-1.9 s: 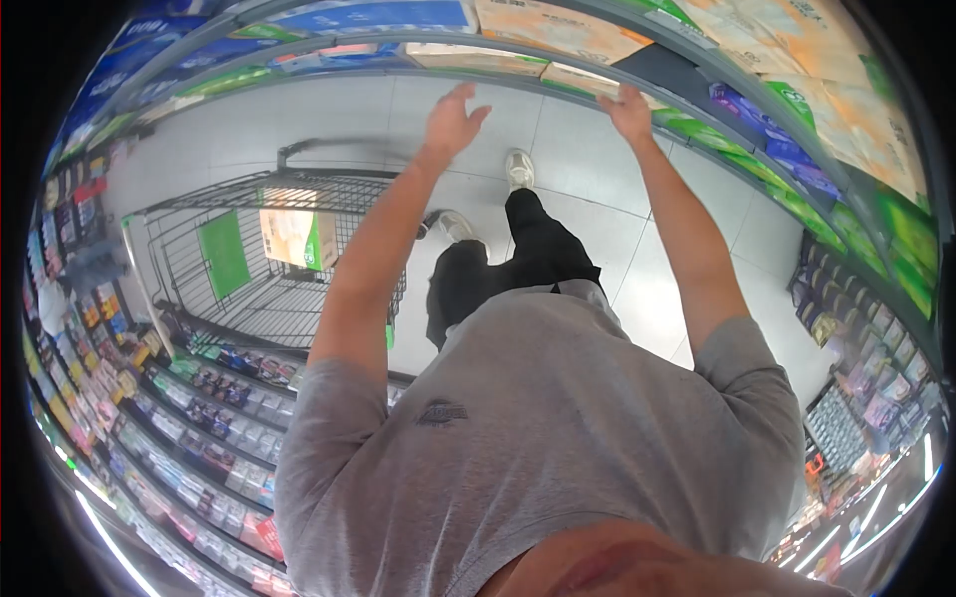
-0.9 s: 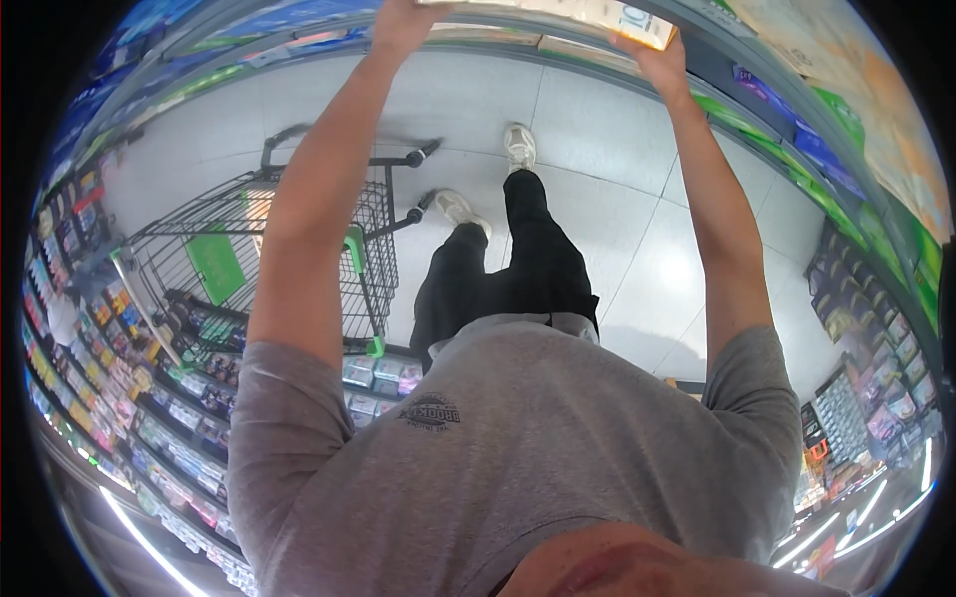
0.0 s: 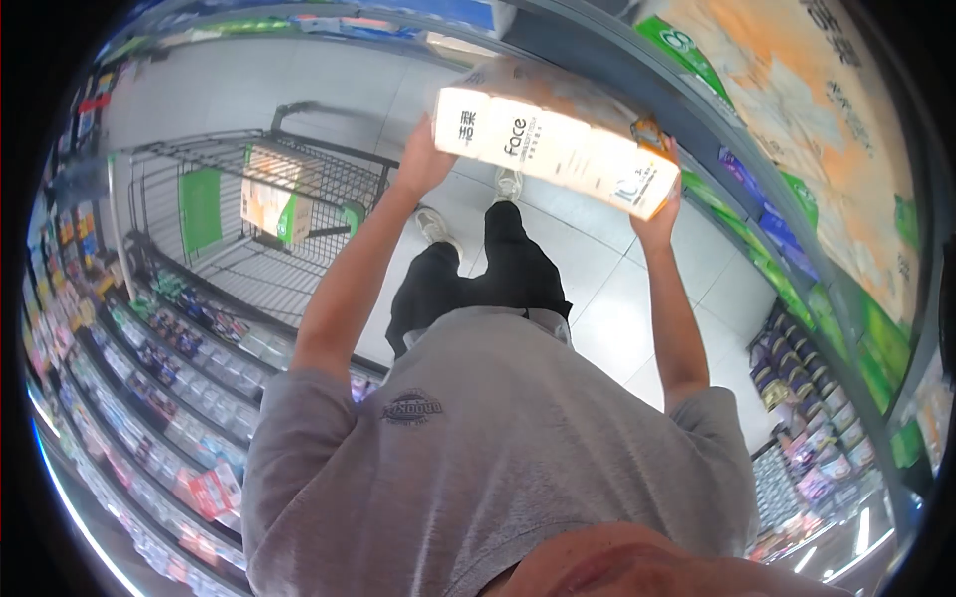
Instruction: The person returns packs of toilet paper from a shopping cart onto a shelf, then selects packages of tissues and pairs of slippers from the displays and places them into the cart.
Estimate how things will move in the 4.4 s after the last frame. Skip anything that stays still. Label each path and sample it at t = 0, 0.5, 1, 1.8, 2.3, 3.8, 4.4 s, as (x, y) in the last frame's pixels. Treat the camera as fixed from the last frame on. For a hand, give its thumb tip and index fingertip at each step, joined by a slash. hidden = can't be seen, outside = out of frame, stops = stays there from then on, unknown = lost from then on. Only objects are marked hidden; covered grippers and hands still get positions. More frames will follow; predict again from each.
orange and cream tissue pack: (556, 142) (324, 192) (178, 348) (251, 278) (314, 253) (319, 242) (301, 250)
left hand: (460, 137)/(458, 111) (221, 257)/(220, 232) (158, 409)/(153, 386) (225, 322)/(233, 306) (273, 291)/(286, 283) (281, 281)/(286, 279) (270, 292)/(268, 291)
right hand: (622, 176)/(659, 145) (362, 148)/(380, 97) (117, 304)/(132, 282) (200, 267)/(222, 252) (273, 221)/(294, 215) (276, 221)/(289, 205) (272, 245)/(268, 224)

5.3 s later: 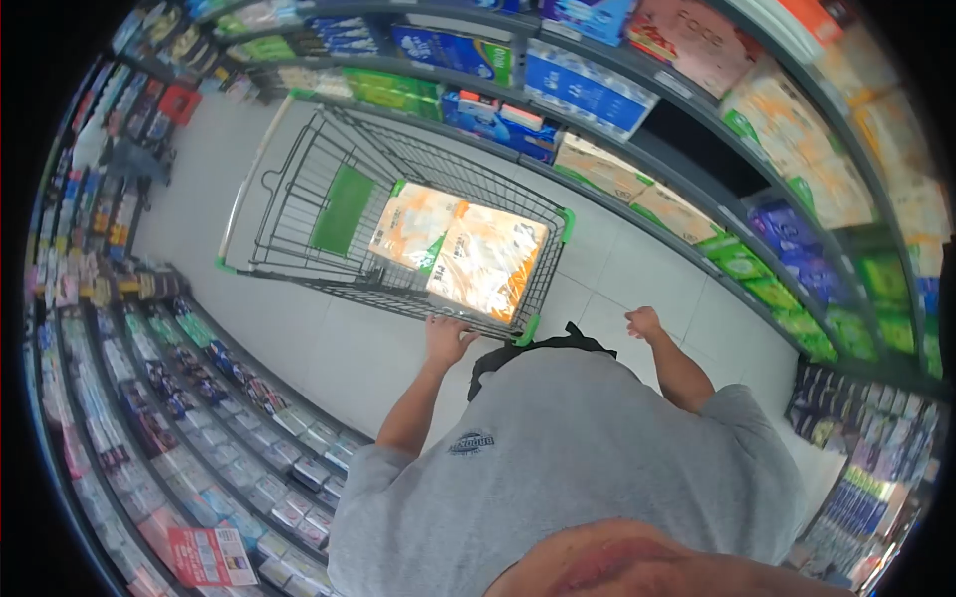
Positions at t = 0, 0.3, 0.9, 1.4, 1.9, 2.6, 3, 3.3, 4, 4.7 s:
wire shopping cart with green trim: (406, 224) (429, 241) (442, 276) (421, 283) (395, 284) (382, 260) (384, 259) (387, 263) (462, 274) (591, 297)
left hand: (478, 334)/(469, 328) (489, 341)/(480, 334) (500, 355)/(486, 348) (449, 356)/(437, 344) (441, 359)/(434, 342) (431, 356)/(431, 341) (433, 348)/(434, 338) (441, 347)/(441, 338) (508, 335)/(489, 325) (598, 358)/(577, 349)
right hand: (624, 315)/(627, 320) (638, 362)/(638, 366) (636, 443)/(633, 443) (604, 457)/(602, 457) (589, 441)/(589, 441) (531, 455)/(533, 456) (522, 461)/(522, 461) (510, 476)/(510, 476) (529, 523)/(525, 521) (584, 529)/(579, 528)

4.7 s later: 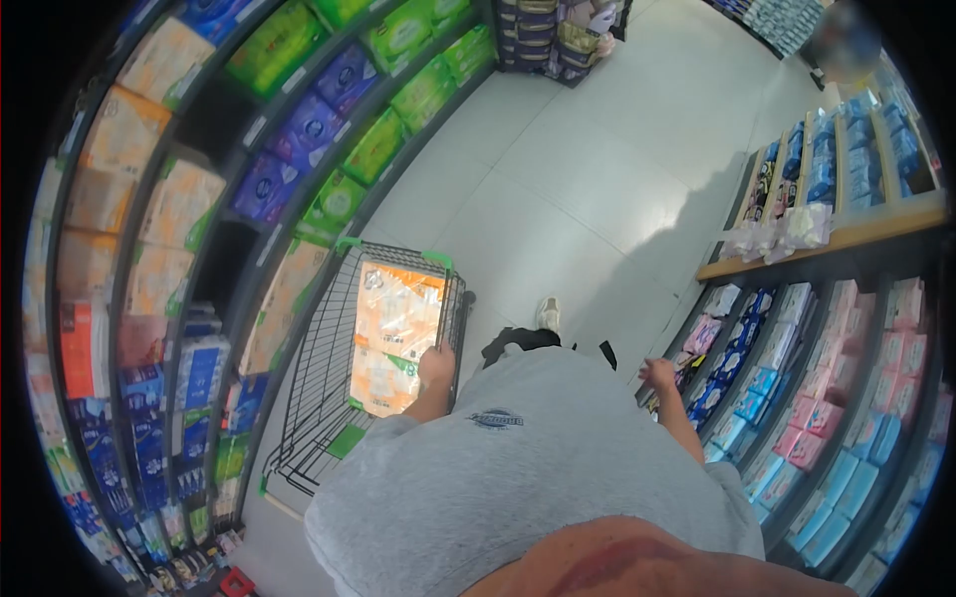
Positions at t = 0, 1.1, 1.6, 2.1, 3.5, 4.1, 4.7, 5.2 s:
wire shopping cart with green trim: (366, 373) (404, 256) (428, 231) (455, 188) (469, 168) stops
left hand: (445, 341)/(438, 354) (483, 202)/(473, 221) (507, 178)/(496, 197) (538, 157)/(523, 174) (665, 69)/(661, 74) outside unknown
right hand: (646, 357)/(645, 360) (687, 187)/(686, 194) (706, 217)/(706, 224) (717, 145)/(716, 152) (757, 101)/(756, 106) outside unknown

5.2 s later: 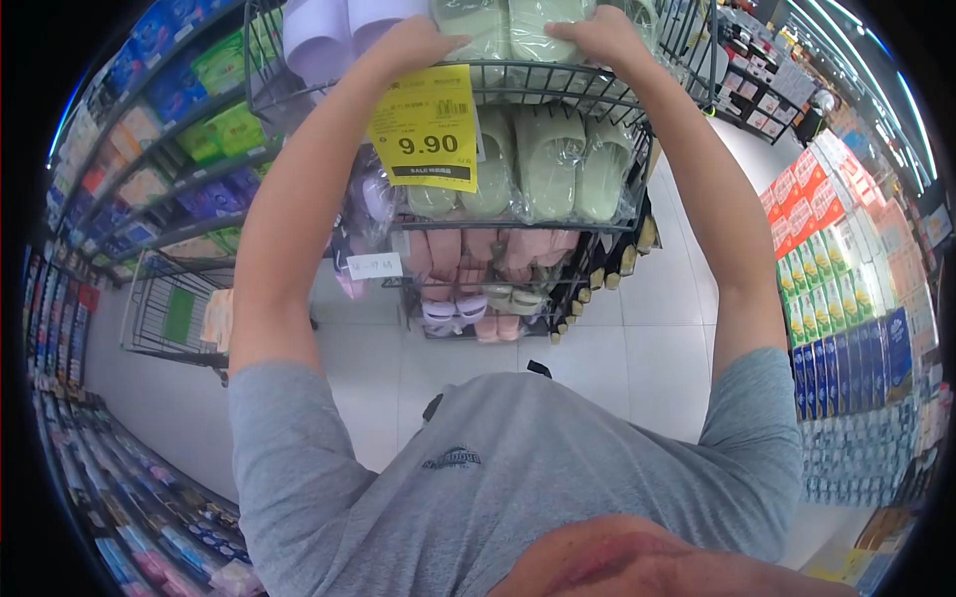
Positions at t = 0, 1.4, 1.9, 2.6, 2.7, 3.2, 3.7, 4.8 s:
bagged pair of green slippers: (508, 27) (404, 179) (280, 404) (212, 413) (205, 402) (156, 335) (192, 312) (208, 304)
left hand: (466, 43)/(435, 47) (331, 298)/(312, 263) (275, 461)/(270, 451) (199, 442)/(201, 440) (190, 428)/(193, 426) (144, 354)/(146, 355) (175, 325)/(180, 326) (204, 326)/(210, 331)
right hand: (554, 26)/(573, 31) (454, 239)/(458, 178) (291, 417)/(290, 398) (203, 405)/(211, 396) (196, 393)/(204, 386) (151, 323)/(159, 319) (182, 297)/(192, 294) (203, 294)/(205, 288)

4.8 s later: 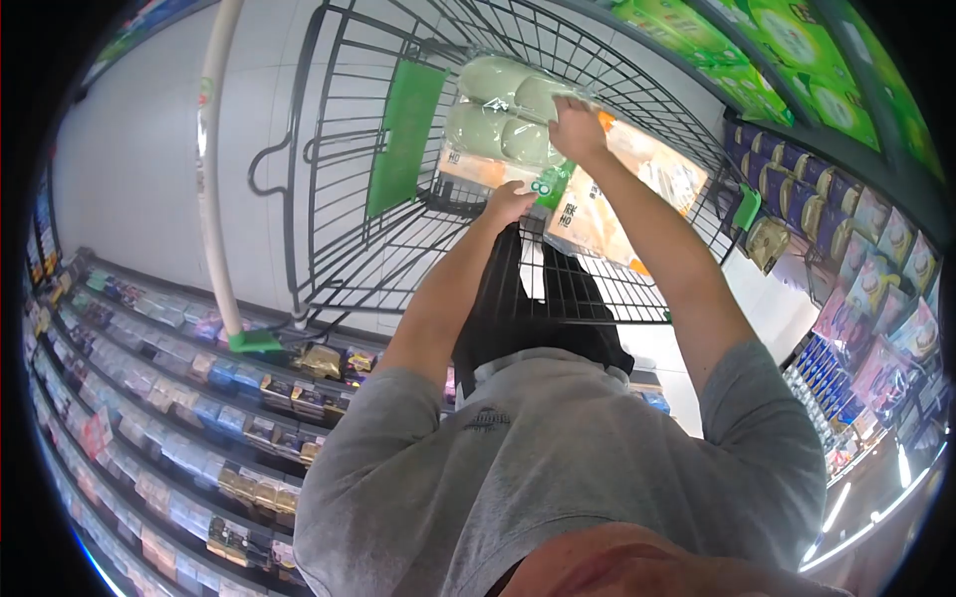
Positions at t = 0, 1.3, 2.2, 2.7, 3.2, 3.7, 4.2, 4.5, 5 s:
bagged pair of green slippers: hidden hidden hidden (925, 370) (925, 370) (926, 370) (917, 402) (891, 415) (815, 408)
left hand: (538, 192)/(526, 188) (635, 353)/(614, 354) (777, 394)/(771, 390) (837, 419)/(838, 413) (899, 450)/(906, 443) (913, 415)/(917, 403) (903, 453)/(906, 447) (876, 467)/(884, 463) (800, 455)/(804, 447)
right hand: (556, 120)/(557, 100) (620, 430)/(617, 430) (720, 415)/(718, 414) (828, 406)/(826, 403) (899, 441)/(902, 439) (907, 421)/(908, 413) (897, 449)/(896, 447) (875, 461)/(885, 453) (821, 439)/(832, 429)

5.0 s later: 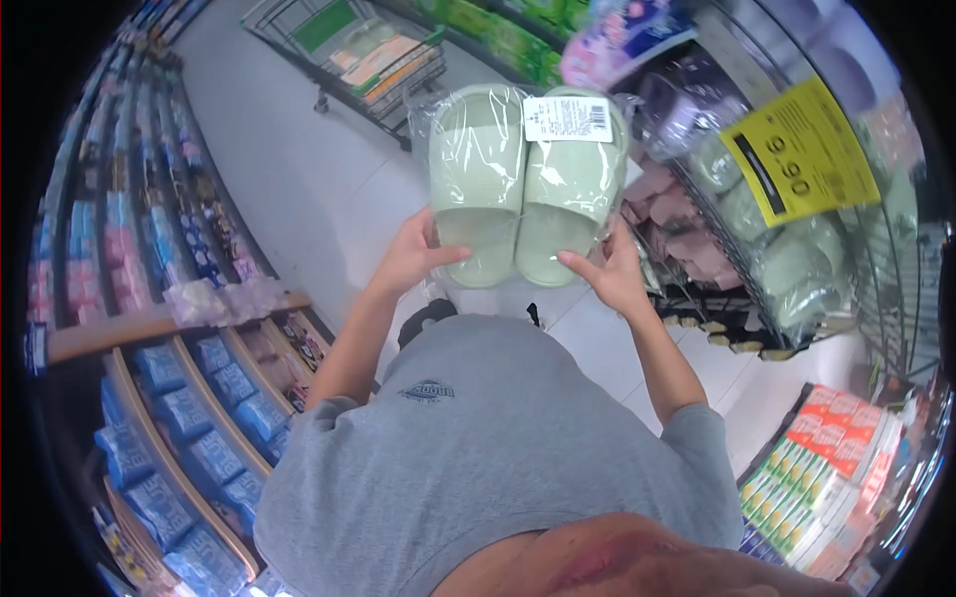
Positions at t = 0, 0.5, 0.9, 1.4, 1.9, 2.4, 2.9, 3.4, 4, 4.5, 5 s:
bagged pair of green slippers: (523, 182) (301, 167) (300, 160) (315, 50) (341, 27) (329, 40) (331, 58) stops
left hand: (468, 251)/(469, 211) (279, 218)/(276, 205) (280, 193)/(279, 185) (289, 64)/(289, 67) (319, 34)/(324, 37) (326, 59)/(330, 63) (331, 73)/(333, 80) (335, 68)/(336, 73) (300, 13)/(302, 17) (311, 100)/(308, 105) (331, 151)/(332, 151)
right hand: (565, 254)/(587, 213) (329, 181)/(337, 155) (321, 157)/(333, 142) (330, 39)/(342, 37) (350, 9)/(361, 11) (329, 24)/(339, 15) (338, 47)/(343, 38) (342, 50)/(346, 44) (343, 41)/(349, 38) (314, 102)/(322, 104) (322, 388)/(321, 388)

